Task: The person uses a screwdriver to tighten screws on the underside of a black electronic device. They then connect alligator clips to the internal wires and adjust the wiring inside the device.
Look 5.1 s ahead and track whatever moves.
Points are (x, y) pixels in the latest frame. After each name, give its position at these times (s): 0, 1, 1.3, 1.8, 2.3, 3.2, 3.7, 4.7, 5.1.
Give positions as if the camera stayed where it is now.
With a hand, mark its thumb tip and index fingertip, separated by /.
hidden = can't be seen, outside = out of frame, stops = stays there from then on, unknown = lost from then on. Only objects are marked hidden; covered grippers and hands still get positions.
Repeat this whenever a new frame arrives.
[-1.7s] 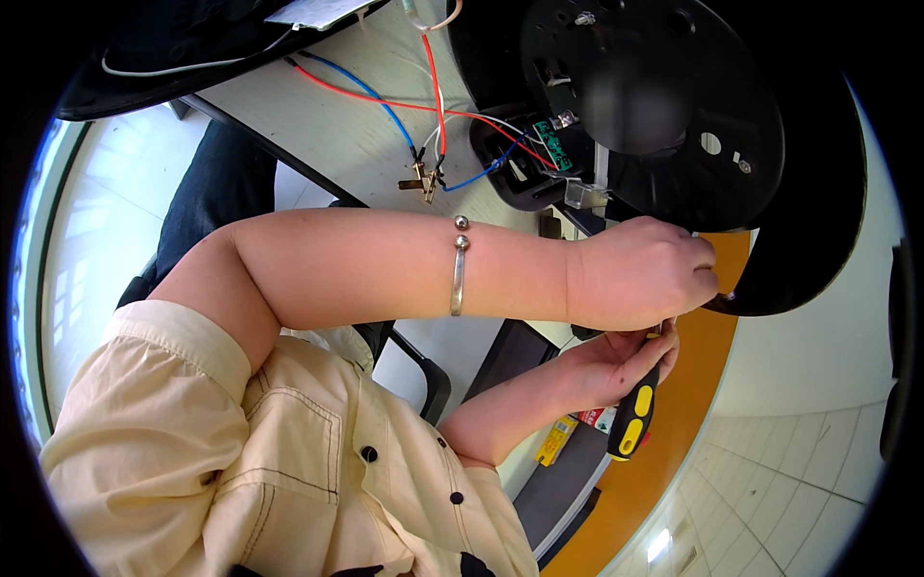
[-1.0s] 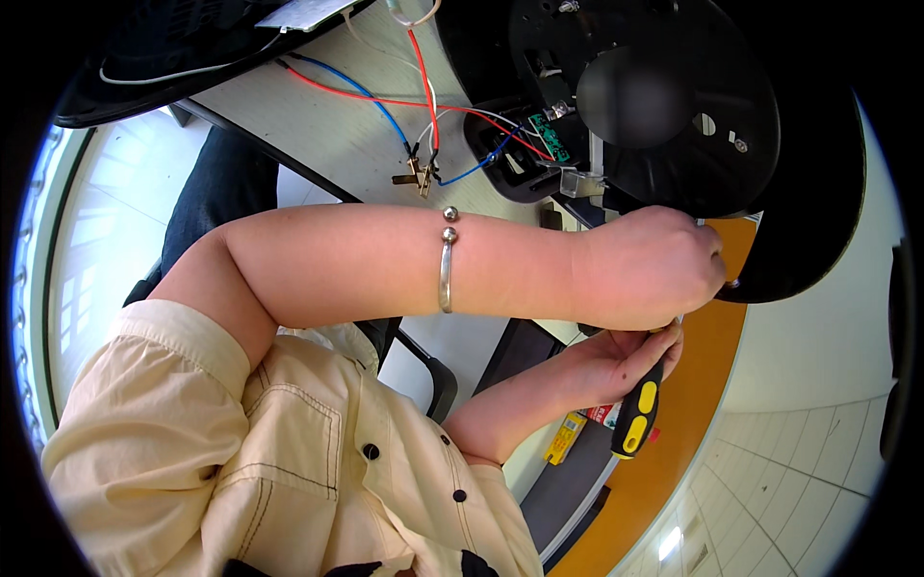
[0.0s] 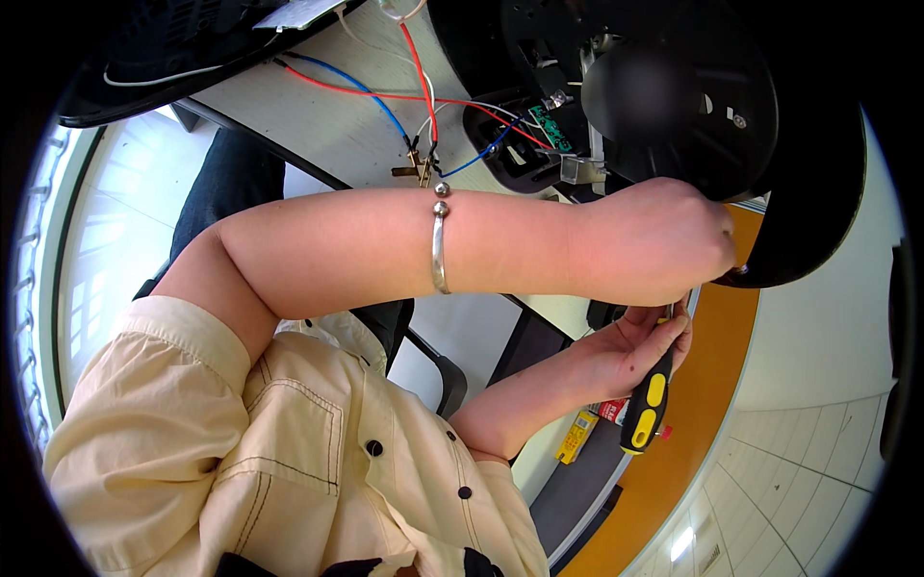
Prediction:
black and yellow screwdriver: (653, 387) (650, 376) (650, 374) (650, 372) (649, 370) (649, 374) (650, 375) (649, 375) (633, 393)
left hand: (675, 281)/(683, 261) (681, 290)/(688, 271) (683, 278)/(690, 263) (685, 267)/(691, 255) (677, 263)/(682, 252) (670, 294)/(687, 270) (673, 281)/(693, 259) (692, 264)/(693, 257) (658, 309)/(655, 296)
right hand: (688, 329)/(687, 304) (673, 316)/(678, 301) (671, 306)/(675, 294) (677, 305)/(677, 291) (677, 306)/(680, 286) (672, 313)/(678, 295) (675, 311)/(678, 297) (681, 312)/(679, 293) (658, 325)/(674, 308)

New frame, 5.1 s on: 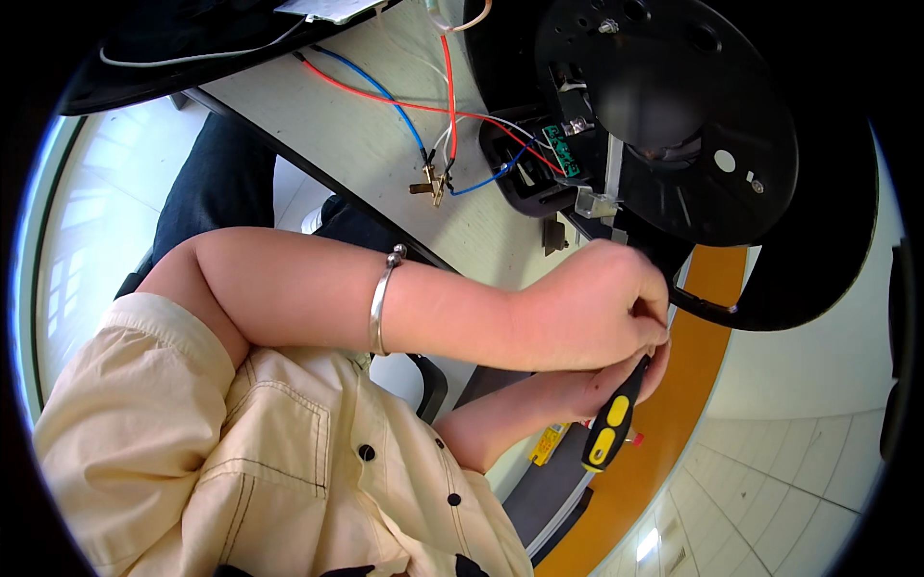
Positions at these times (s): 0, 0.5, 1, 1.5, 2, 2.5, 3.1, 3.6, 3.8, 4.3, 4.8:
black and yellow screwdriver: (619, 407) (598, 415) (573, 420) (523, 462) (491, 495) (532, 490) (560, 452) (572, 437) (566, 437) (557, 441) (560, 460)
small silver screw: hidden hidden hidden hidden hidden hidden hidden (524, 336) (519, 326) (606, 322) (692, 306)
left hand: (650, 334)/(648, 322) (630, 345)/(617, 342) (603, 348)/(597, 355) (559, 391)/(558, 395) (519, 433)/(521, 428) (505, 422)/(505, 420) (499, 376)/(503, 362) (496, 335)/(505, 316) (496, 326)/(505, 310) (589, 324)/(594, 313) (678, 305)/(684, 298)
right hand: (647, 347)/(662, 331) (627, 359)/(646, 343) (602, 362)/(614, 356) (559, 403)/(572, 401) (521, 435)/(538, 434) (559, 458)/(573, 417) (595, 411)/(597, 381) (602, 392)/(608, 369) (591, 384)/(602, 366) (581, 387)/(597, 373) (586, 408)/(599, 394)

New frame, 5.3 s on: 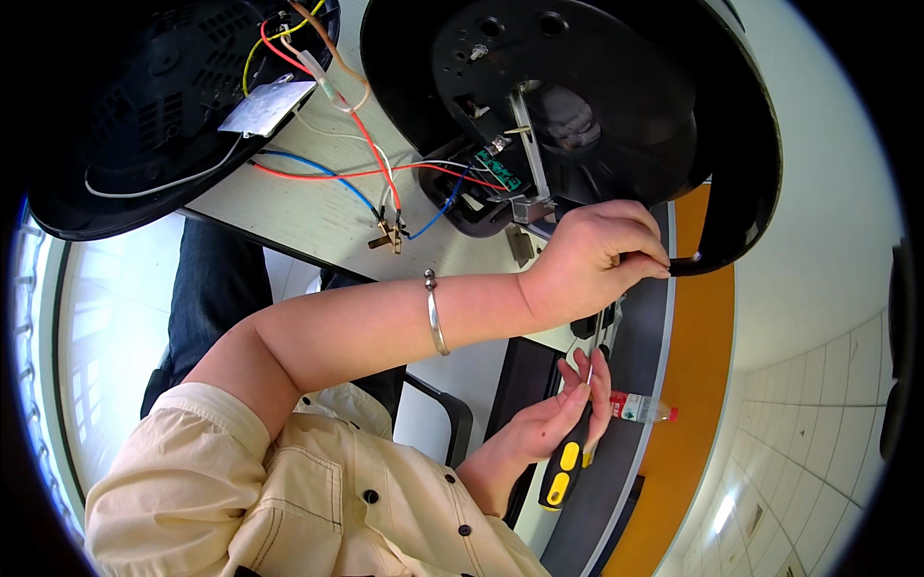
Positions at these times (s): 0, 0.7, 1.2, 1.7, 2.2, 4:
black and yellow screwdriver: (573, 444) (583, 424) (592, 418) (593, 417) (603, 410) (647, 354)
left hand: (657, 275)/(659, 264) (654, 247)/(653, 249) (660, 250)/(661, 250) (651, 253)/(656, 248) (647, 251)/(650, 245) (662, 247)/(658, 248)
right hand: (583, 389)/(593, 375) (592, 369)/(603, 352) (604, 361)/(611, 342) (606, 358)/(611, 341) (611, 346)/(621, 327) (619, 291)/(654, 268)

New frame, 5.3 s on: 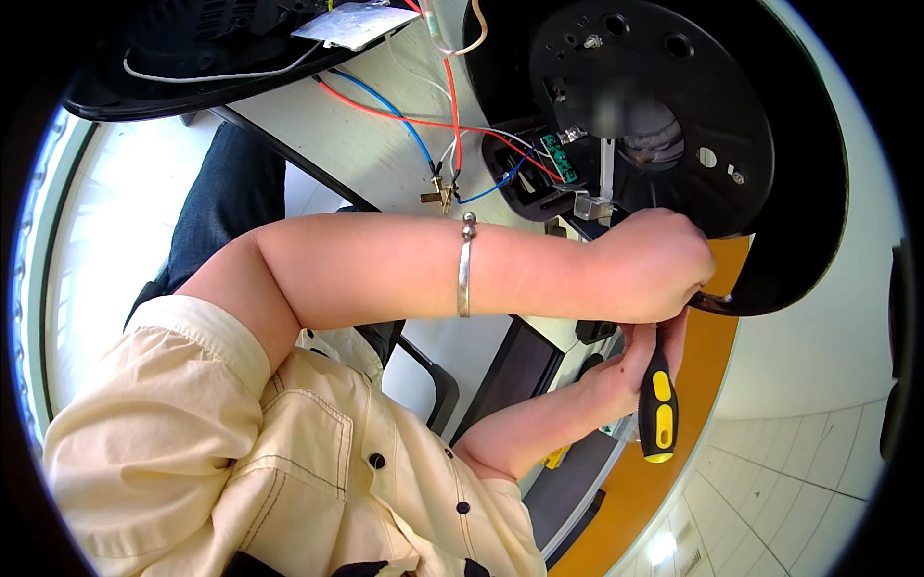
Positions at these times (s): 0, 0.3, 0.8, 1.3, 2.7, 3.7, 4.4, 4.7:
black and yellow screwdriver: (658, 385) (657, 389) (664, 408) (667, 411) (659, 407) (654, 400) (567, 330) (547, 302)
left hand: (679, 285)/(674, 284) (678, 291)/(671, 286) (667, 274)/(664, 274) (677, 274)/(681, 276) (689, 274)/(689, 274) (671, 271)/(669, 267) (483, 275)/(495, 266) (478, 280)/(492, 269)
right hand: (650, 318)/(678, 303) (652, 313)/(674, 297) (649, 308)/(674, 291) (644, 305)/(675, 289) (639, 302)/(678, 285) (639, 301)/(678, 284) (571, 284)/(586, 271) (552, 278)/(564, 256)

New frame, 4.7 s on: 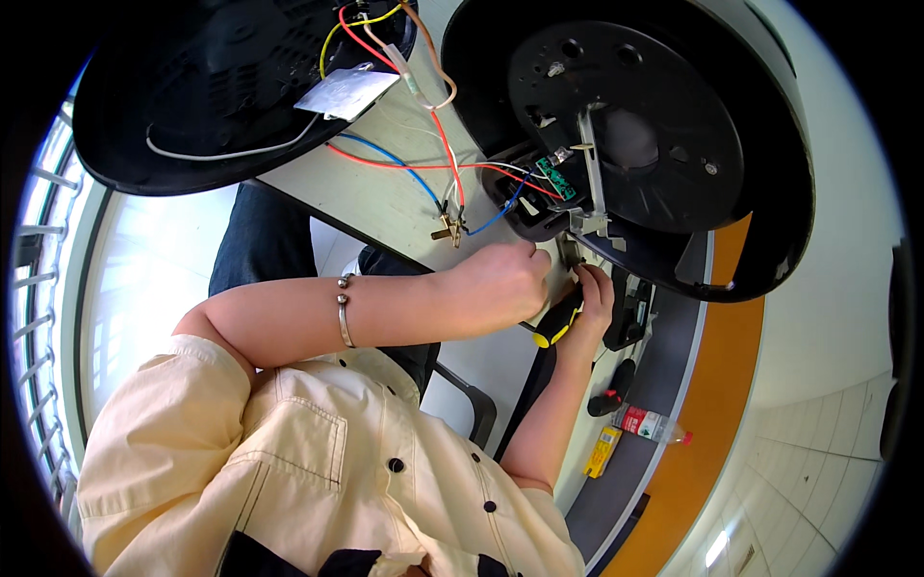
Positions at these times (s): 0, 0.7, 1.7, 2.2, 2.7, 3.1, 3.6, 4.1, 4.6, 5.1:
black and yellow screwdriver: (563, 313) (571, 295) (569, 300) (569, 288) (577, 272) stops
left hand: (501, 301)/(512, 288) (496, 311)/(504, 292) (492, 310)/(501, 293) (495, 295)/(503, 281) (535, 324)/(575, 302) unknown
right hand: (572, 290)/(580, 267) (584, 278)/(587, 254) (587, 282)/(583, 262) (583, 285)/(585, 253) (611, 297)/(622, 272) (626, 355)/(645, 339) (527, 311)/(541, 297) (512, 287)/(526, 273) (518, 230)/(525, 218) (529, 238)/(540, 227)

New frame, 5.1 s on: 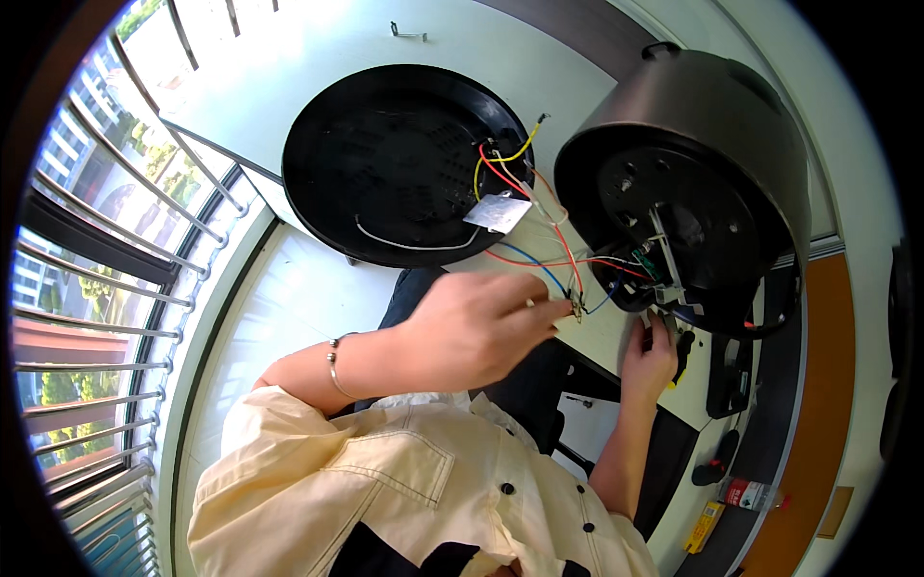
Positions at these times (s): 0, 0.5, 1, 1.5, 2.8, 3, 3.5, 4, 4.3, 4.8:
black and yellow screwdriver: (684, 348) (684, 348) (684, 348) (691, 336) (655, 317) (659, 324) (664, 336) (668, 350) (668, 350) hidden
black control panel with green circuit board and wires: (628, 277) (628, 277) (628, 277) (628, 277) (664, 320) (670, 340) (699, 337) (736, 317) (739, 314) (755, 301)
left hand: (538, 328)/(556, 306) (463, 245)/(479, 224) (479, 223)/(494, 206) (605, 353)/(622, 341) (610, 347)/(623, 342) (618, 375)/(627, 368) (659, 364)/(657, 358) (703, 347)/(703, 338) (704, 339)/(704, 334) (724, 333)/(725, 327)
right hand: (642, 322)/(650, 312) (652, 342)/(657, 332) (666, 366)/(673, 359) (676, 357)/(691, 346) (659, 331)/(675, 312) stops

